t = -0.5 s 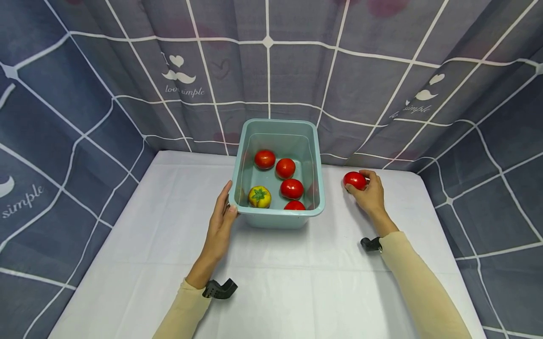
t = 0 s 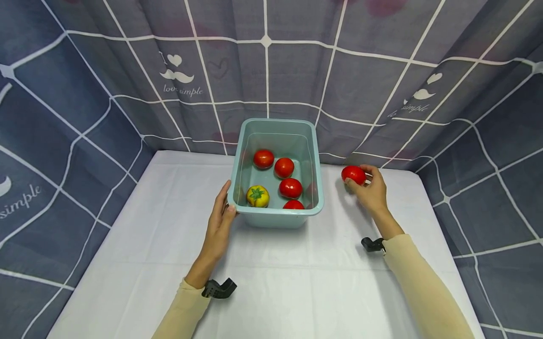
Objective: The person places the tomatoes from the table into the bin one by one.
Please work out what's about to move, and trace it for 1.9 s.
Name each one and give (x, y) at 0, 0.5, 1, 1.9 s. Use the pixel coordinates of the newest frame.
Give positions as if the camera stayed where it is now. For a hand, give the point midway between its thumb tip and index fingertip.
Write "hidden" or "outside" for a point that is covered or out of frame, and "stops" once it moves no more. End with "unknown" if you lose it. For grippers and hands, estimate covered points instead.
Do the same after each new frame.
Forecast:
red tomato: (353, 175) (347, 164) (334, 152) (292, 160)
right hand: (355, 173) (349, 161) (337, 150) (289, 159)

